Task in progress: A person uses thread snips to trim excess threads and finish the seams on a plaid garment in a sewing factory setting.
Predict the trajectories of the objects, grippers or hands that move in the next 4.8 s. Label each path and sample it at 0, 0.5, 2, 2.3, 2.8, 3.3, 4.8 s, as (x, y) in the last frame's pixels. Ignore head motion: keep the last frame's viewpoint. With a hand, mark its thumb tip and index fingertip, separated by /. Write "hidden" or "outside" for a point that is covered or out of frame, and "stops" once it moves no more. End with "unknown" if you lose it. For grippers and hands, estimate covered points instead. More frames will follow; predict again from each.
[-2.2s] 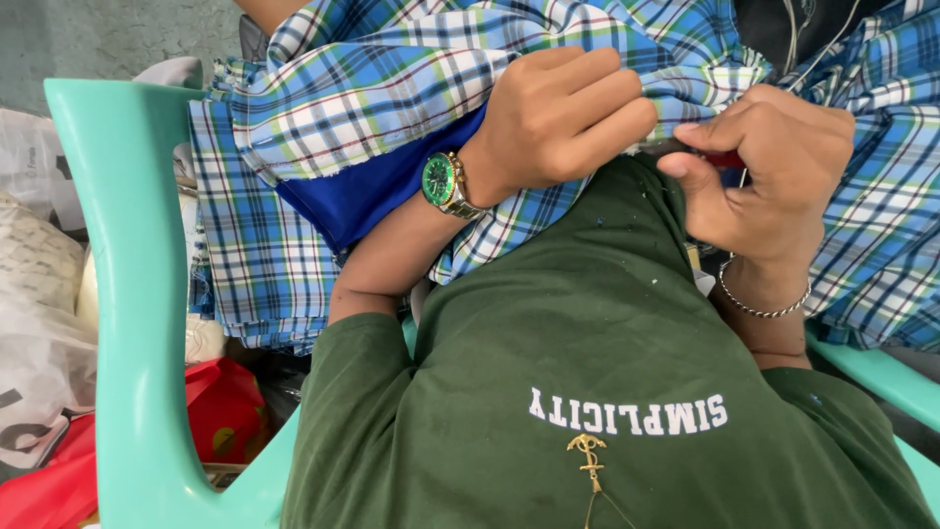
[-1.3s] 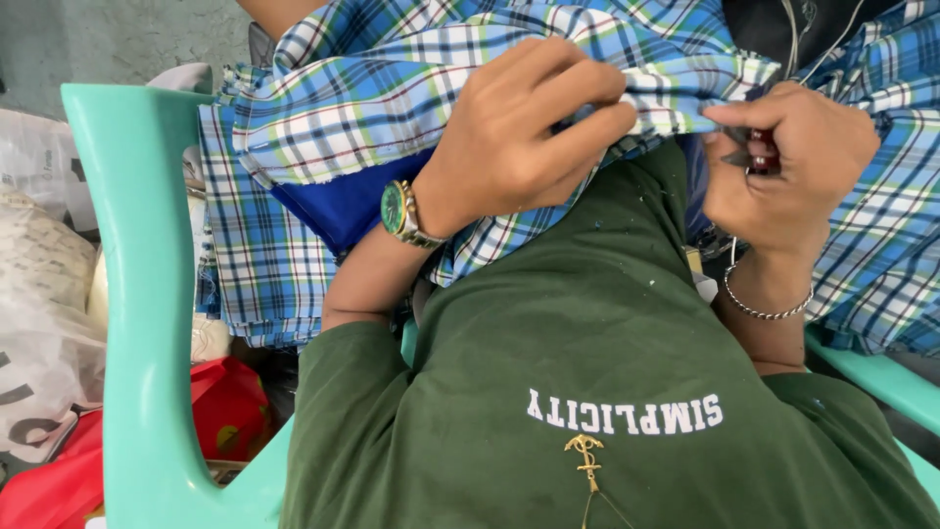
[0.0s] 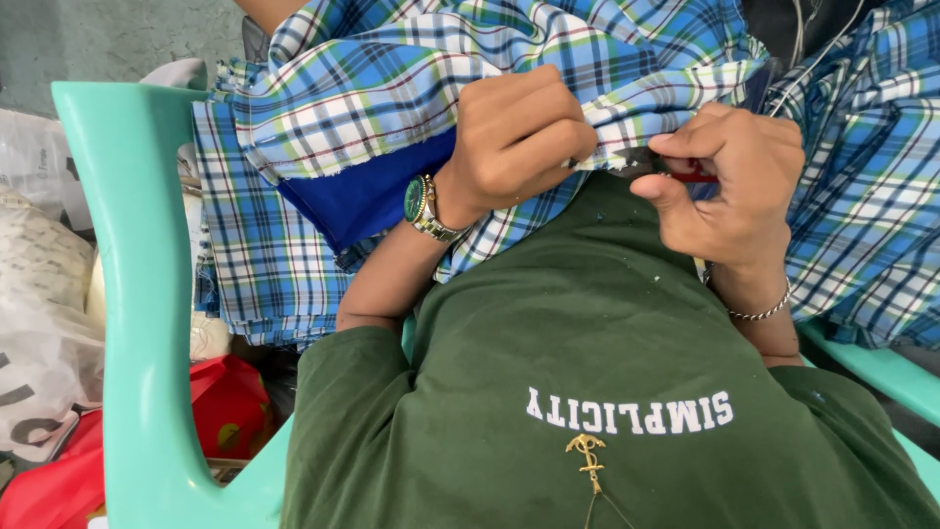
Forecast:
blue plaid garment with blue pocket lining: (477, 76) (479, 77) (476, 80) (468, 83) (487, 93) (492, 91) (479, 105)
red-handled thread snips: (676, 168) (675, 166) (656, 169) (662, 149) (709, 157) (733, 154) (666, 167)
left hand: (581, 103)/(573, 149) (578, 95)/(566, 150) (580, 103)/(569, 147) (586, 104)/(575, 143) (621, 213)/(576, 231) (584, 117)/(626, 138) (549, 117)/(569, 173)
right hand: (639, 193)/(665, 150) (638, 194)/(666, 149) (626, 188)/(653, 160) (594, 156)/(637, 116) (707, 113)/(678, 124) (729, 102)/(699, 114) (628, 188)/(669, 148)

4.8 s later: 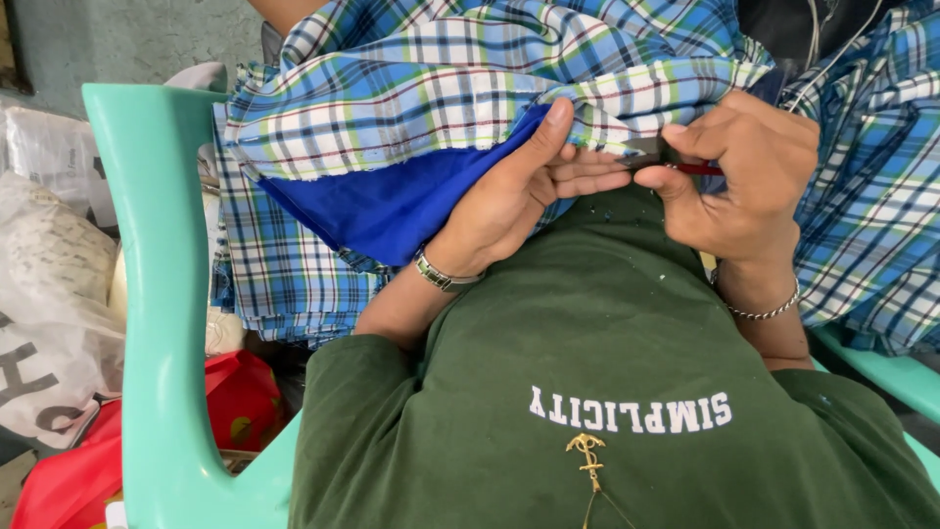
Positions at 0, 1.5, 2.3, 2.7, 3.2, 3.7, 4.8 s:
red-handled thread snips: (679, 162) (684, 156) (672, 161) (671, 159) (667, 164) (663, 166) (655, 168)
left hand: (561, 111)/(580, 167) (573, 119)/(611, 152) (577, 124)/(598, 151) (578, 123)/(595, 156) (582, 126)/(605, 146) (580, 126)/(606, 149) (580, 128)/(599, 137)
right hand: (639, 183)/(682, 144) (643, 173)/(687, 145) (630, 184)/(675, 144) (637, 170)/(674, 147) (627, 187)/(668, 148) (626, 188)/(675, 159) (619, 191)/(662, 163)

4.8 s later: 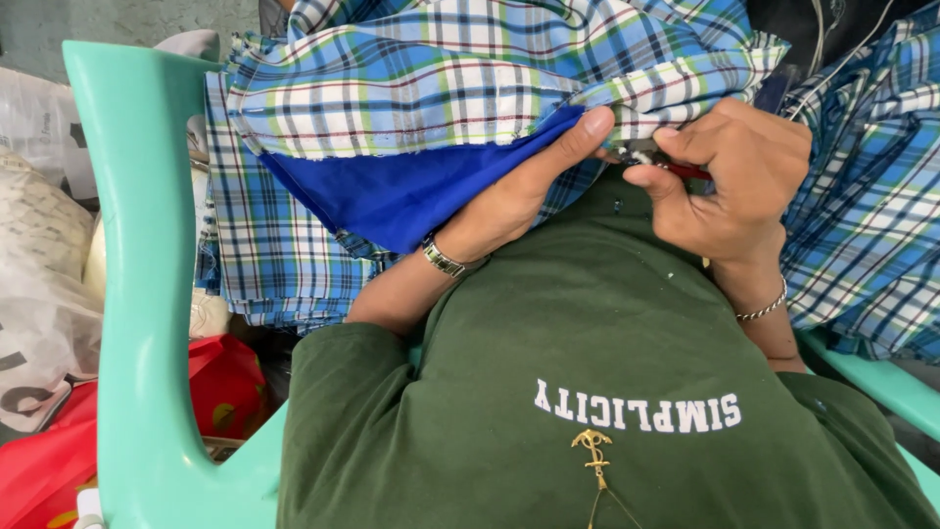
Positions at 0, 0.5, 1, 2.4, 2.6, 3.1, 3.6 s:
left hand: (601, 115)/(616, 126) (600, 112)/(611, 127) (584, 103)/(588, 142) stops
right hand: (633, 183)/(675, 156) (630, 173)/(672, 151) (632, 177)/(683, 135) (629, 159)/(676, 134) (626, 168)/(676, 136) stops

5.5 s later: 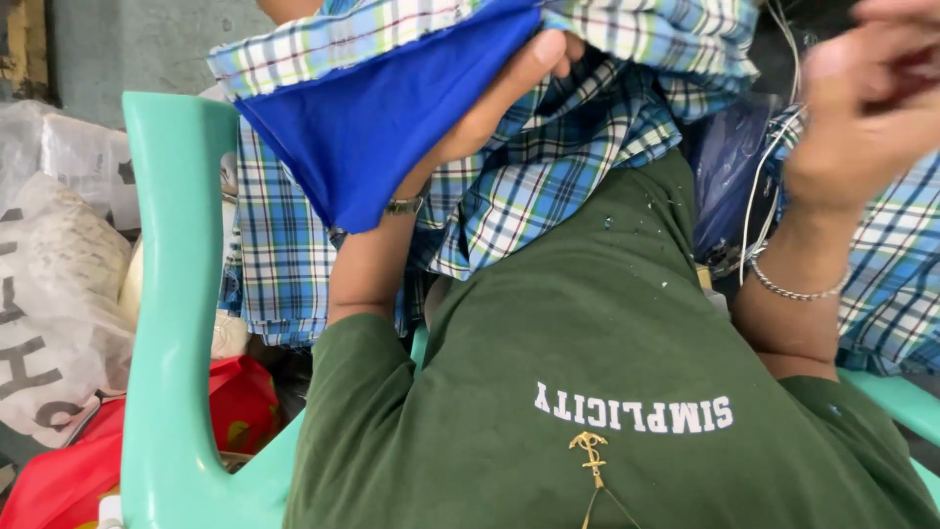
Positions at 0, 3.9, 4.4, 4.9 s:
blue plaid garment with blue pocket lining: (499, 73) (518, 84) (518, 92) (528, 94)
red-handled thread snips: (899, 81) (833, 102) (829, 111) (878, 107)
left hand: (553, 42)/(570, 66) outside/(520, 44) unknown
right hand: (817, 49)/(846, 14) (798, 104)/(797, 75) (799, 112)/(796, 83) (817, 77)/(842, 64)

